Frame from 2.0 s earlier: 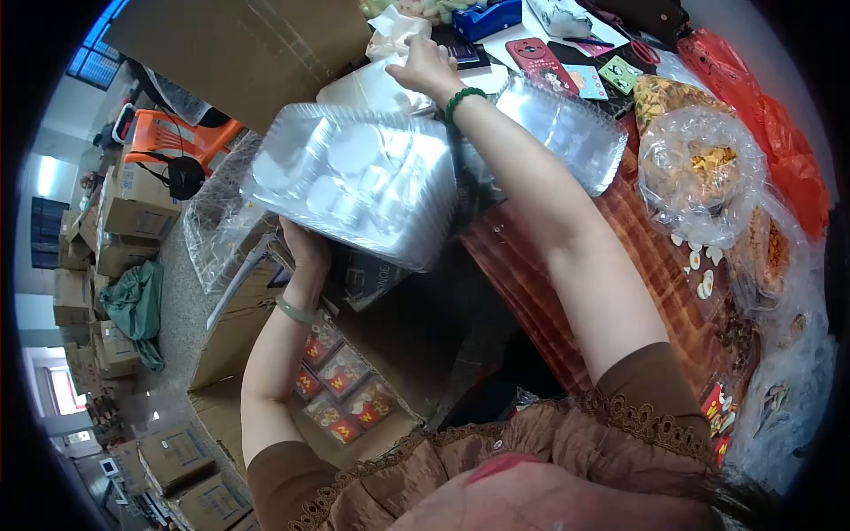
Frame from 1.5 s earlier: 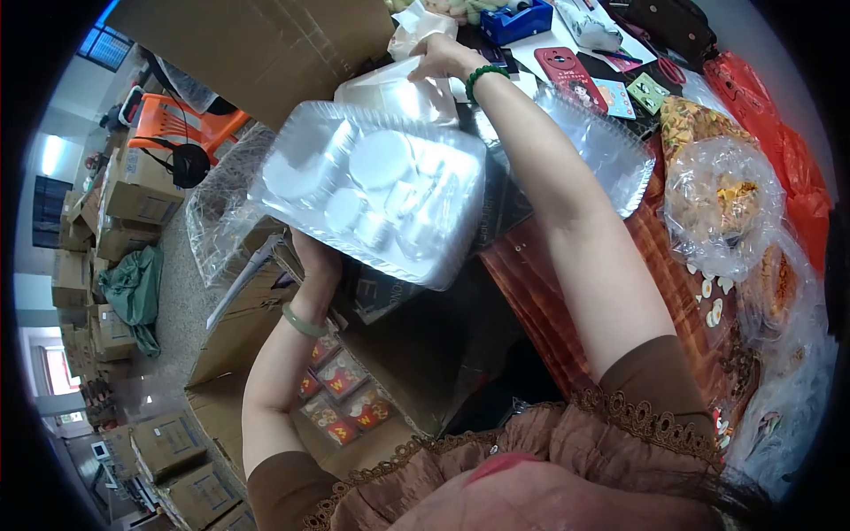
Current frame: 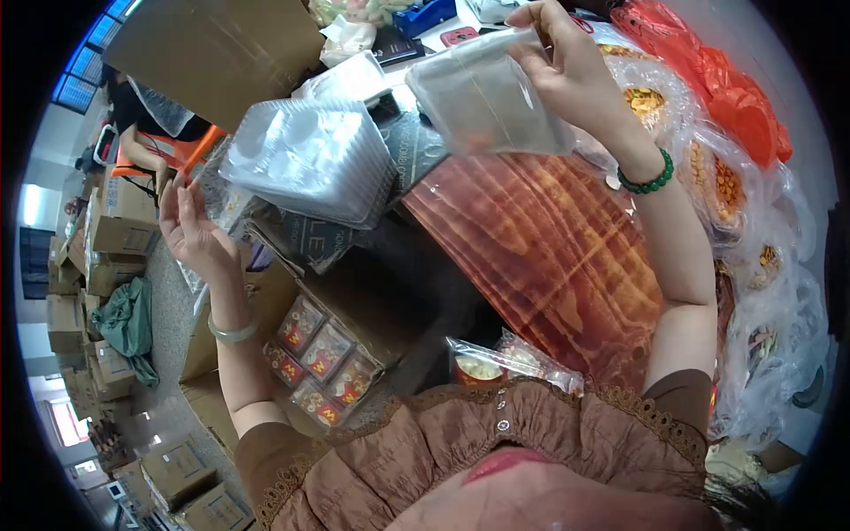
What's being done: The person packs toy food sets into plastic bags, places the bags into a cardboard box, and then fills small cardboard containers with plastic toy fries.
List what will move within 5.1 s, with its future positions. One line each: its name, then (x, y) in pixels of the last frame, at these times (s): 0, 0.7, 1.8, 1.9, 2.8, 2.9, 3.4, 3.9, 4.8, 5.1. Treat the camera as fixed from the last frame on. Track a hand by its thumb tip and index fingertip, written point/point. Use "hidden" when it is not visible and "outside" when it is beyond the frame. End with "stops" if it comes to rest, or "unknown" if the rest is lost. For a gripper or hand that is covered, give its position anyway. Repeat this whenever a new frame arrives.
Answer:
stack of clear plastic bags: (489, 98) (570, 162) (677, 359) (665, 366) (688, 318) (691, 322) (697, 315) (657, 262) (686, 304) (688, 302)
left hand: (192, 194)/(186, 178) (561, 164)/(558, 145) (647, 341)/(672, 341) (643, 360)/(664, 365) (666, 338)/(684, 294) (662, 346)/(685, 302) (669, 367)/(688, 302) (610, 270)/(626, 273) (643, 287)/(639, 257) (662, 341)/(686, 290)
right hand: (510, 55)/(507, 31) (585, 159)/(587, 155) (724, 408)/(664, 390) (718, 363)/(658, 348) (688, 334)/(678, 266) (690, 331)/(678, 265) (689, 318)/(680, 260) (683, 319)/(678, 253) (708, 257)/(696, 255) (706, 262)/(695, 258)

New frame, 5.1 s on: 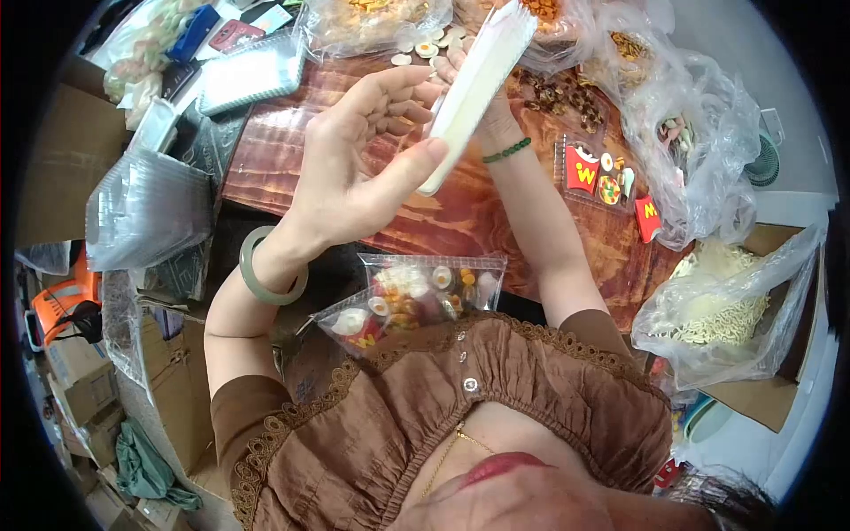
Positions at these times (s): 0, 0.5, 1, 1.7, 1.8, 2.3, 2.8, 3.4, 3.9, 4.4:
stack of clear plastic bags: (478, 93) (465, 100) (469, 103) (419, 89) (407, 84) (369, 129) (326, 105) (329, 167) (348, 150) (339, 140)
short stack of clear plastic lids: (251, 74) (251, 74) (251, 74) (251, 74) (251, 74) (251, 74) (251, 74) (251, 74) (244, 74) (225, 90)
left hand: (435, 141)/(430, 73) (416, 152)/(430, 86) (426, 143)/(428, 94) (363, 101)/(378, 95) (350, 91)/(366, 86) (304, 90)/(318, 81) (290, 117)/(290, 108) (287, 148)/(294, 128) (271, 114)/(277, 79) (276, 91)/(252, 65)
right hand: (500, 54)/(473, 55) (485, 60)/(447, 51) (473, 73)/(440, 54) (548, 98)/(447, 49) (577, 81)/(449, 55) (394, 75)/(386, 89) (354, 74)/(346, 57) (366, 141)/(350, 143) (374, 123)/(352, 125) (365, 116)/(344, 120)

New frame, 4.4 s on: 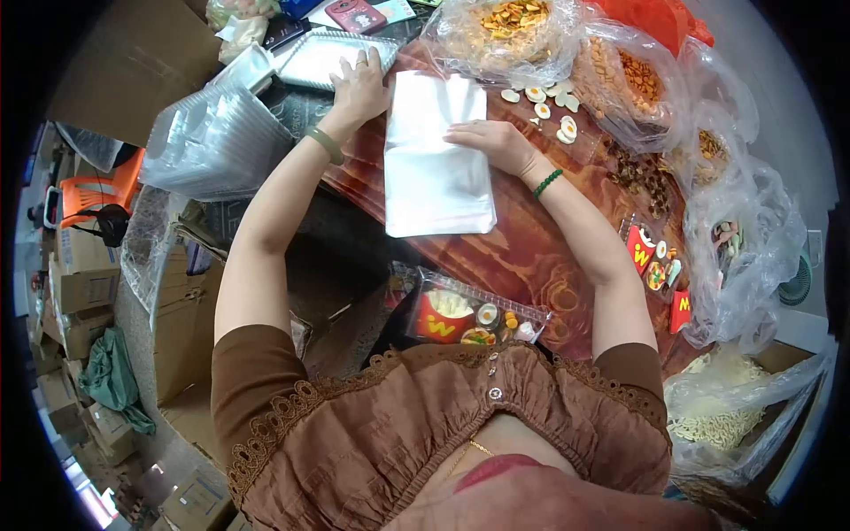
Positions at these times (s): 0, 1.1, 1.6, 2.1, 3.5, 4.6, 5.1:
stack of clear plastic bags: (437, 153) (441, 126) stops
left hand: (385, 82)/(369, 47) (446, 151)/(436, 103) (439, 140)/(433, 134) (445, 151)/(431, 125) (429, 112)/(427, 113) (436, 180)/(441, 170) (432, 175)/(425, 140)
right hand: (468, 139)/(448, 136) (498, 110)/(480, 96) (484, 131)/(491, 138) (457, 121)/(455, 129) (455, 119)/(447, 124) (454, 136)/(457, 122) (454, 128)/(481, 135)

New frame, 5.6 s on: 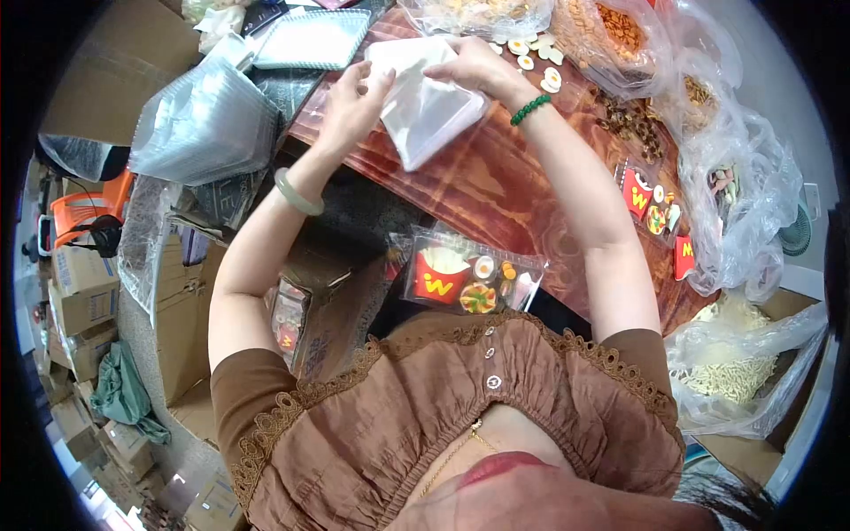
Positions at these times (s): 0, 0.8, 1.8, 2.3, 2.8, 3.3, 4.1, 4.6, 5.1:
stack of clear plastic bags: (425, 100) (432, 101) (422, 77) (464, 117) stops
bagged toy food set: (473, 275) (473, 275) (473, 275) (473, 275) (455, 289) (494, 323) stops
left hand: (397, 76)/(377, 71) (389, 76)/(392, 68) (413, 69)/(378, 51) (322, 111)/(318, 105) (376, 235)/(386, 212) (381, 233)/(382, 231) (430, 95)/(431, 96) (458, 99)/(458, 100) (467, 102)/(465, 104)
right hand: (424, 72)/(429, 58) (377, 159)/(392, 135) (418, 65)/(429, 44) (477, 85)/(484, 84) (465, 303)/(451, 254) (471, 241)/(469, 202) (449, 219)/(437, 188) (453, 194)/(444, 197) (452, 195)/(446, 198)

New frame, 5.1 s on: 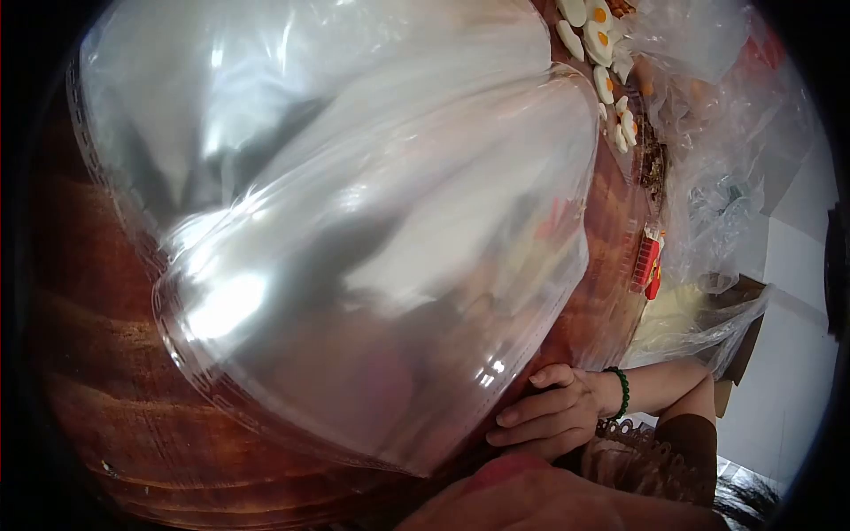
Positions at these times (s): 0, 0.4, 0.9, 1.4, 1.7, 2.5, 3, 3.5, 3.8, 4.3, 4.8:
bagged toy food set: hidden hidden hidden hidden (244, 321) (509, 474) (558, 394) (473, 396) (480, 402) (490, 383) (490, 383)
left hand: (342, 82)/(335, 83) (348, 83)/(340, 84) (348, 78)/(336, 78) (283, 225)/(262, 223) (283, 374)/(263, 381) outside (523, 497)/(548, 525) (505, 485)/(488, 474) (524, 494)/(504, 482) unknown
right hand: (530, 453)/(511, 451) (523, 457)/(508, 452) (511, 469)/(497, 453) (533, 473)/(523, 461) (600, 459)/(577, 464) (653, 467)/(594, 489) (639, 464)/(636, 463) (530, 487)/(554, 454) (555, 485)/(558, 462) unknown

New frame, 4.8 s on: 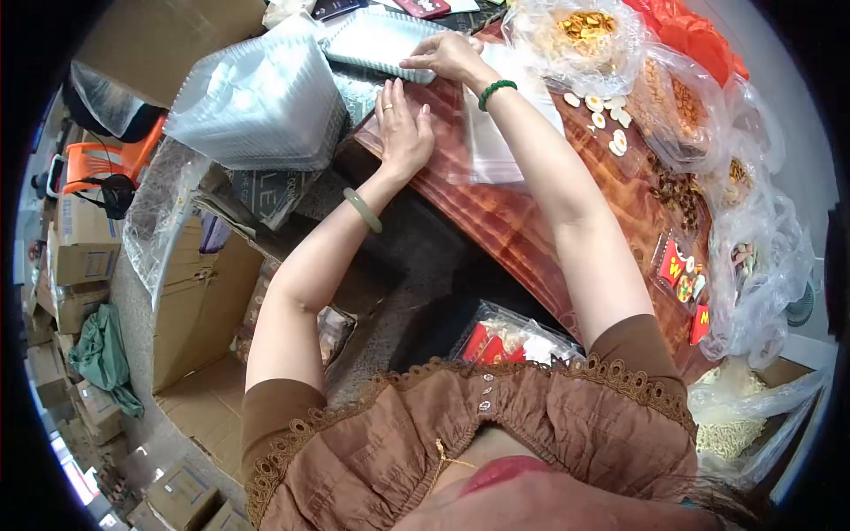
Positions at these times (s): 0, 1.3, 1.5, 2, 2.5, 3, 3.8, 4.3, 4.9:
clear plastic lid: (382, 40) (537, 28) (659, 160) (694, 284) (653, 276) (632, 268) (633, 269) (628, 273) (605, 266)
clear tray of toy food: (680, 275) (680, 275) (680, 275) (679, 275) (643, 270) (626, 265) (630, 270) (627, 275) (605, 269)
left hand: (426, 109)/(396, 81) (434, 33)/(379, 17) (580, 98)/(593, 90) (694, 263)/(684, 254) (540, 190)/(546, 166) (527, 158)/(518, 133) (524, 149)/(528, 135) (560, 190)/(553, 179) (571, 217)/(557, 196)
right hand: (400, 69)/(415, 61) (585, 51)/(571, 50) (699, 229)/(692, 194) (680, 307)/(712, 267) (637, 305)/(669, 258) (623, 287)/(646, 237) (570, 138)/(569, 140) (609, 298)/(636, 246) (602, 290)/(604, 240)

